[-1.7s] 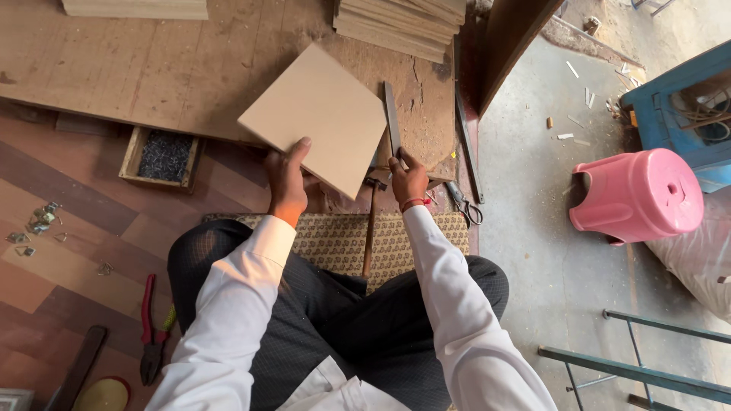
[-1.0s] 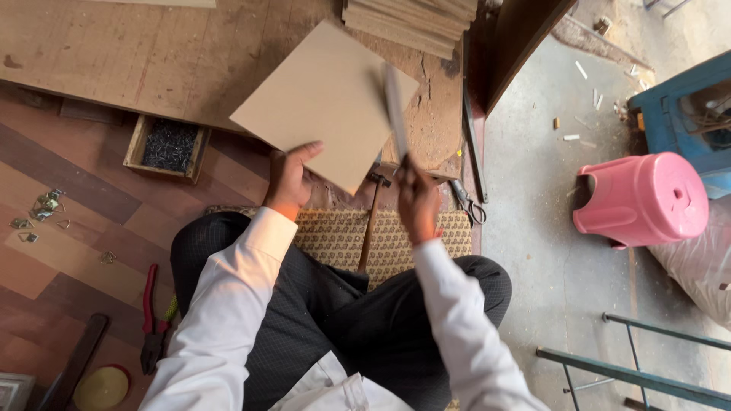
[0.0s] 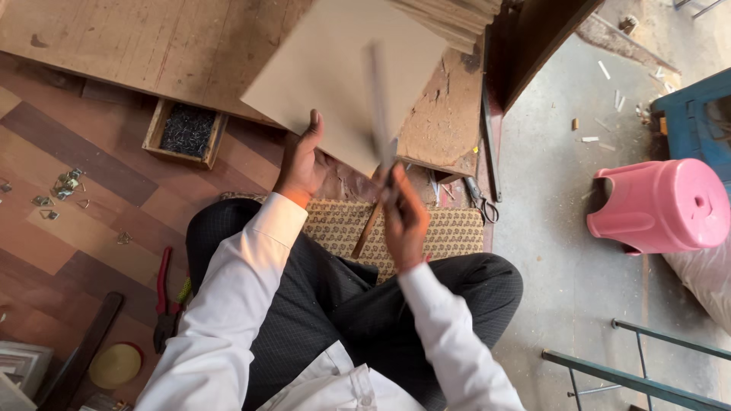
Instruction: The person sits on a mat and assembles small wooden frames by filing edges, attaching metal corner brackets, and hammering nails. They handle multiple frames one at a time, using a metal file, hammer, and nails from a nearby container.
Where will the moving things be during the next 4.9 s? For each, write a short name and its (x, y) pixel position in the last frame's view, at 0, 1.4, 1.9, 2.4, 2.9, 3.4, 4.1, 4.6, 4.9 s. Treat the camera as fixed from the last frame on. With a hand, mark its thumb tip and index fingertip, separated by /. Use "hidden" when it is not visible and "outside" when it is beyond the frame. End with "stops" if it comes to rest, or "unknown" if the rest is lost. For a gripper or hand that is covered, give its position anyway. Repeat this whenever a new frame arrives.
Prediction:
square beige wooden frame board: (345, 78) (336, 88) (373, 118) (373, 108) (372, 98) (349, 62) (353, 83) stops
flat metal file: (380, 120) (478, 202) stops
left hand: (315, 114)/(332, 110) (283, 156)/(290, 131) (326, 174)/(329, 129) (315, 141)/(312, 125) (311, 124)/(310, 114) (336, 135)/(329, 120) (309, 133)/(294, 107) (295, 127)/(296, 115) (294, 122)/(298, 114)
right hand: (384, 192)/(393, 168) (483, 238)/(495, 232) (405, 177)/(421, 152) (397, 183)/(408, 164) (423, 157)/(425, 143) (393, 173)/(395, 137) (387, 163)/(391, 144) stops

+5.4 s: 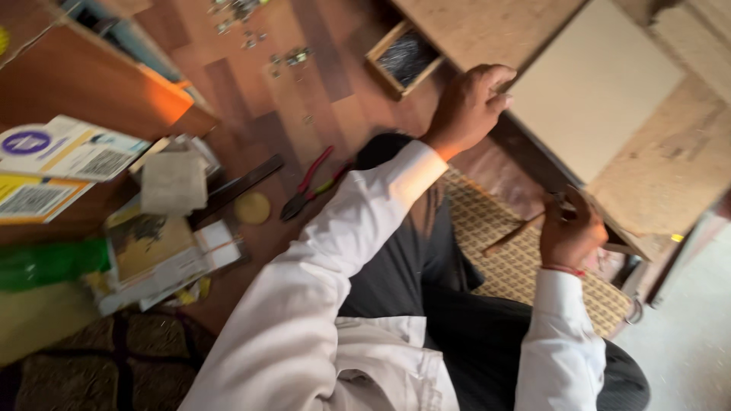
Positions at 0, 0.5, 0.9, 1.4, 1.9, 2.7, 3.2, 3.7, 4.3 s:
small metal hanger bracket: hidden hidden hidden (287, 71) (531, 184) (519, 186) (518, 185) (517, 189) (519, 174)
left hand: (508, 98)/(509, 73) (260, 78)/(265, 68) (274, 70)/(273, 67) (289, 57)/(287, 47) (533, 175)/(541, 166) (524, 178)/(528, 172) (523, 179)/(524, 174) (523, 180)/(524, 176) (521, 166)/(515, 166)
right hand: (547, 197)/(565, 192) (546, 206)/(554, 198) (542, 206)/(552, 197) (533, 197)/(542, 187) (547, 192)/(540, 187) (529, 191)/(522, 189) (526, 190)/(518, 189) (524, 189)/(517, 189) (527, 179)/(520, 178)

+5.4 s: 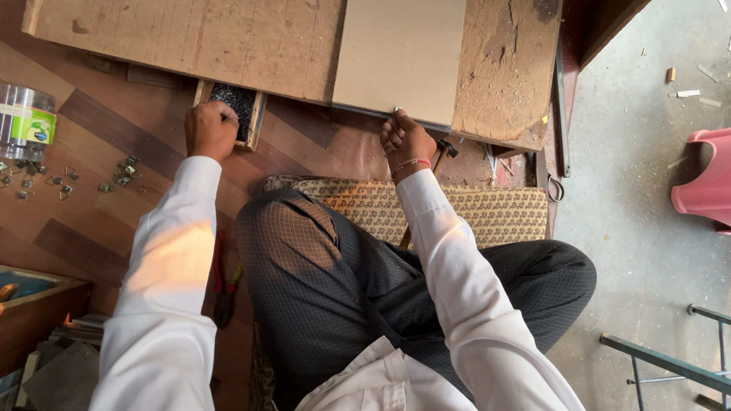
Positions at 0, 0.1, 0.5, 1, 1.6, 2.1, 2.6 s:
small nail: hidden hidden (226, 117) (355, 109) (389, 109) stops
left hand: (233, 116)/(237, 116) (231, 114)/(233, 114) (227, 112)/(229, 105) (349, 98)/(353, 99) (386, 103)/(388, 103) (383, 103)/(387, 104) (386, 105)/(387, 110)

